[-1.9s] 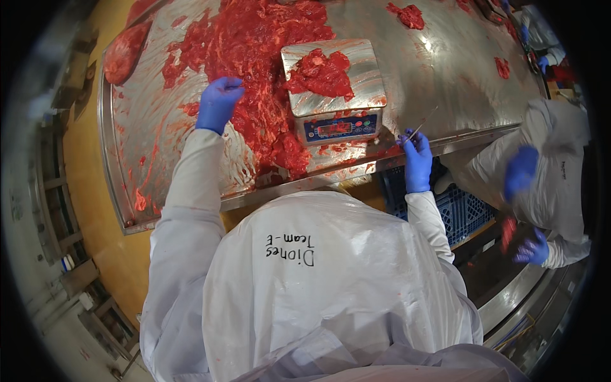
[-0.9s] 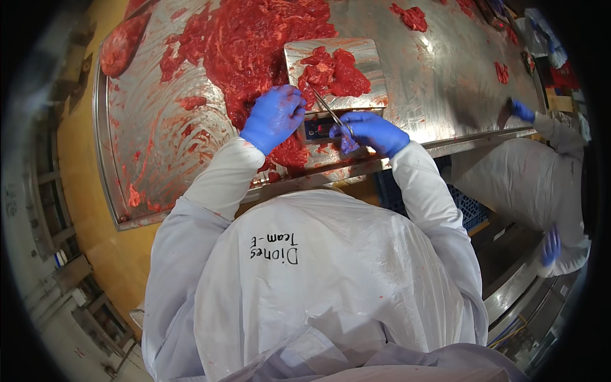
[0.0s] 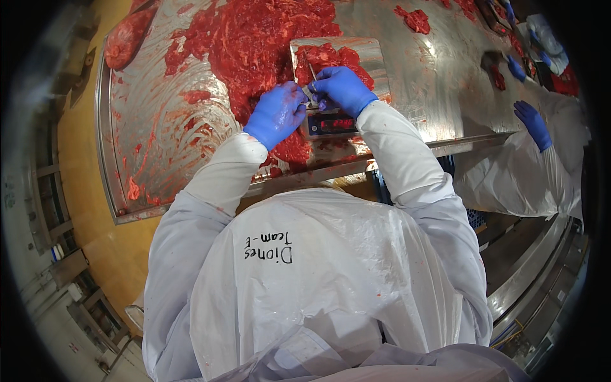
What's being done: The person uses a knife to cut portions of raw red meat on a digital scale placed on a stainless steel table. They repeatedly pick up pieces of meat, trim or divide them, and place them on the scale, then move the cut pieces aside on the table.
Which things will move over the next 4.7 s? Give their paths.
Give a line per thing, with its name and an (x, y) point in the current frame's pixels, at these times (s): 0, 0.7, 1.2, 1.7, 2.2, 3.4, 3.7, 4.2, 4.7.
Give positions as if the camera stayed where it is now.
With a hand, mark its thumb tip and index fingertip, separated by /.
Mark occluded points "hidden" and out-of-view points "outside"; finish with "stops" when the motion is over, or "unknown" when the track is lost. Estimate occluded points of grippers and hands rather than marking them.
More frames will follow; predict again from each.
metal scissors: (314, 81) (348, 98) (323, 106) (368, 98) (328, 70) (385, 126) (392, 123) (365, 105) (346, 107)
red meat portion: (330, 65) (341, 72) (343, 72) (344, 73) (367, 67) (415, 79) stops
red meat portion: hidden hidden hidden hidden hidden (271, 96) (351, 73) stops
left hand: (301, 107)/(300, 99) (298, 88)/(296, 83) (261, 111)/(258, 101) (313, 71)/(314, 44) (272, 97)/(270, 78) (274, 106)/(277, 100) (326, 72)/(334, 50) (339, 95)/(337, 88) (320, 99)/(318, 94)
right hand: (309, 85)/(310, 88) (353, 109)/(343, 119) (330, 131)/(324, 129) (368, 115)/(364, 107) (323, 85)/(327, 61) (371, 137)/(389, 122) (379, 136)/(389, 124) (369, 122)/(362, 110) (355, 123)/(344, 124)

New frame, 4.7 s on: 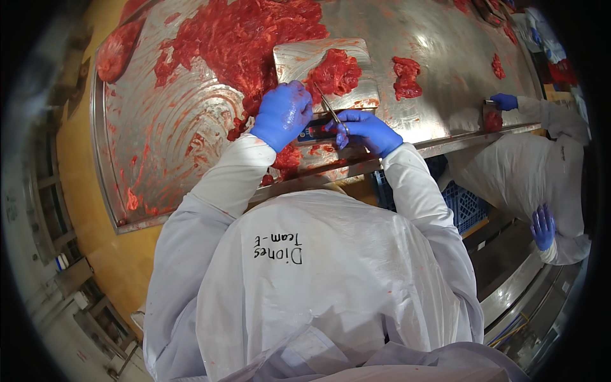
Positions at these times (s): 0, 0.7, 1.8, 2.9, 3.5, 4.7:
metal scissors: (332, 112) (312, 99) (274, 124) (392, 124) stops
red meat portion: (334, 74) (329, 75) (396, 64) stops
red meat portion: hidden hidden hidden (346, 75) (426, 117) (426, 117)
left hand: (306, 105)/(304, 100) (287, 113)/(286, 108) (267, 90)/(267, 69) (326, 88)/(330, 61) (299, 95)/(298, 89) (262, 78)/(259, 54)
right hand: (342, 127)/(331, 129) (316, 113)/(308, 116) (293, 132)/(287, 109) (379, 137)/(387, 127) (376, 138)/(383, 128) (383, 133)/(382, 122)

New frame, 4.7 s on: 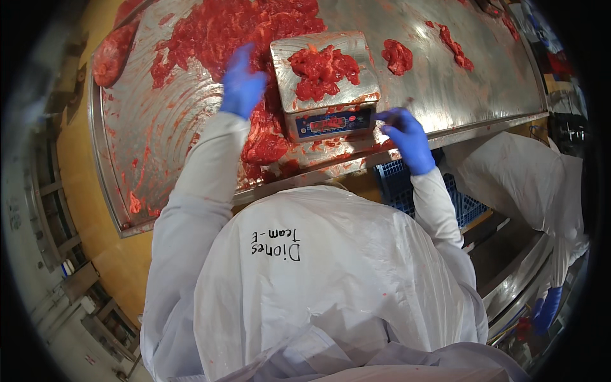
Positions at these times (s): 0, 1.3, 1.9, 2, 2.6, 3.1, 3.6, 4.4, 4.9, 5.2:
metal scissors: (396, 115) (342, 136) (343, 131) (345, 131) (349, 133) (348, 128) (345, 129) (346, 92) (319, 105) (316, 99)
red meat portion: hidden hidden (264, 128) (277, 97) (340, 72) (340, 72) (341, 73) (331, 75) stops
left hand: (259, 75)/(254, 50) (252, 61)/(246, 45) (262, 132)/(262, 127) (276, 110)/(276, 102) (238, 132)/(236, 128) (270, 60)/(268, 47) (319, 67)/(319, 63) (292, 79)/(295, 60) (299, 95)/(297, 90) (284, 102)/(284, 94)
right hand: (385, 127)/(384, 115) (345, 153)/(349, 140) (347, 150)/(351, 138) (348, 149)/(352, 138) (348, 151)/(351, 137) (349, 148)/(353, 137) (348, 150)/(352, 136) (334, 107)/(329, 98) (327, 117)/(314, 123) (322, 119)/(313, 120)

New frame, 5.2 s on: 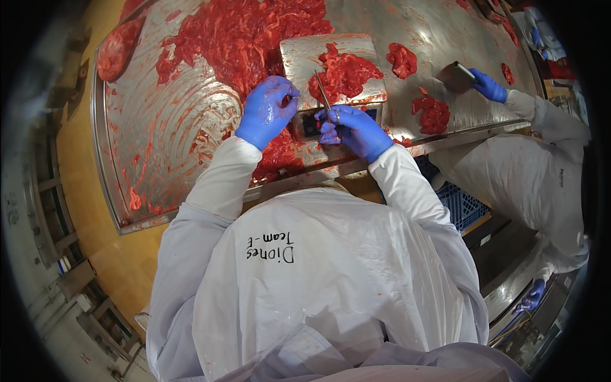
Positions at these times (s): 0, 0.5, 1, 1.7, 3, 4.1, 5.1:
metal scissors: (325, 98) (342, 160) (309, 120) (387, 130) (351, 108) (362, 74) (348, 119)
red meat portion: (345, 74) (345, 74) (347, 79) (424, 101) (424, 101) hidden hidden
left hand: (293, 100)/(293, 92) (256, 90)/(250, 69) (286, 74)/(287, 50) (285, 149)/(284, 118) (319, 100)/(318, 92) (320, 83)/(327, 54) (308, 97)/(304, 93)
right hand: (331, 118)/(321, 119) (353, 166)/(352, 160) (306, 129)/(303, 108) (373, 136)/(384, 123) (352, 136)/(351, 124) (359, 98)/(354, 89) (353, 127)/(341, 131)

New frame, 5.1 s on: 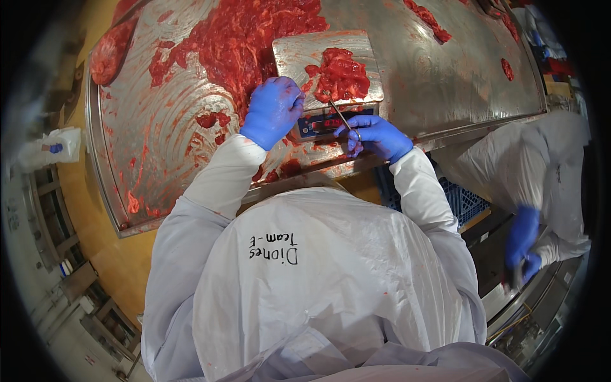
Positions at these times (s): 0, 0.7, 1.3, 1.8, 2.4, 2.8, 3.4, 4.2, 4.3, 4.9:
metal scissors: (344, 118) (360, 148) (352, 102) (362, 115) (393, 76) (385, 118) (375, 125) (320, 134) (297, 120) (349, 136)
red meat portion: hidden hidden hidden hidden hidden hidden (277, 99) (321, 69) (319, 70) (332, 71)
left hand: (302, 97)/(298, 93) (234, 117)/(225, 100) (272, 125)/(271, 113) (300, 96)/(304, 81) (269, 132)/(267, 119) (240, 80)/(232, 71) (271, 113)/(279, 96) (266, 98)/(261, 84) (278, 100)/(275, 90) (266, 185)/(268, 179)
right hand: (349, 128)/(337, 131) (364, 164)/(355, 153) (348, 128)/(344, 118) (352, 140)/(350, 124) (386, 74)/(393, 67) (366, 133)/(383, 118) (364, 134)/(383, 117) (329, 157)/(323, 149) (306, 140)/(302, 136) (351, 164)/(344, 155)

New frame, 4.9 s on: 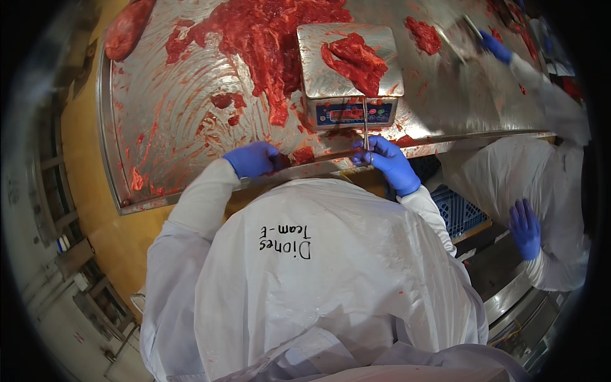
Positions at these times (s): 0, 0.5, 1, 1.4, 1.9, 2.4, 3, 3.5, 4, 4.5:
metal scissors: (366, 129) (391, 140) (352, 91) (336, 95) (314, 127) (333, 99) (409, 86) (414, 85) (421, 63) (363, 90)
red meat portion: (355, 63) (355, 63) (359, 64) (358, 64) (357, 63) (363, 63) (434, 58) stops
red meat portion: hidden hidden hidden hidden hidden hidden hidden (261, 118) (364, 52) (356, 59)
left hand: (277, 171)/(279, 165) (260, 89)/(264, 82) (324, 81)/(326, 69) (314, 86)/(313, 78) (276, 99)/(275, 88) (326, 59)/(337, 34) (255, 42)/(249, 26) (269, 143)/(268, 139) (350, 63)/(357, 44) (326, 79)/(325, 73)
right hand: (365, 156)/(358, 147) (384, 159)/(383, 146) (356, 119)/(349, 115) (346, 112)/(334, 115) (328, 145)/(319, 140) (332, 107)/(327, 88) (400, 105)/(411, 86) (403, 99)/(414, 89) (407, 78)/(403, 67) (367, 111)/(360, 105)

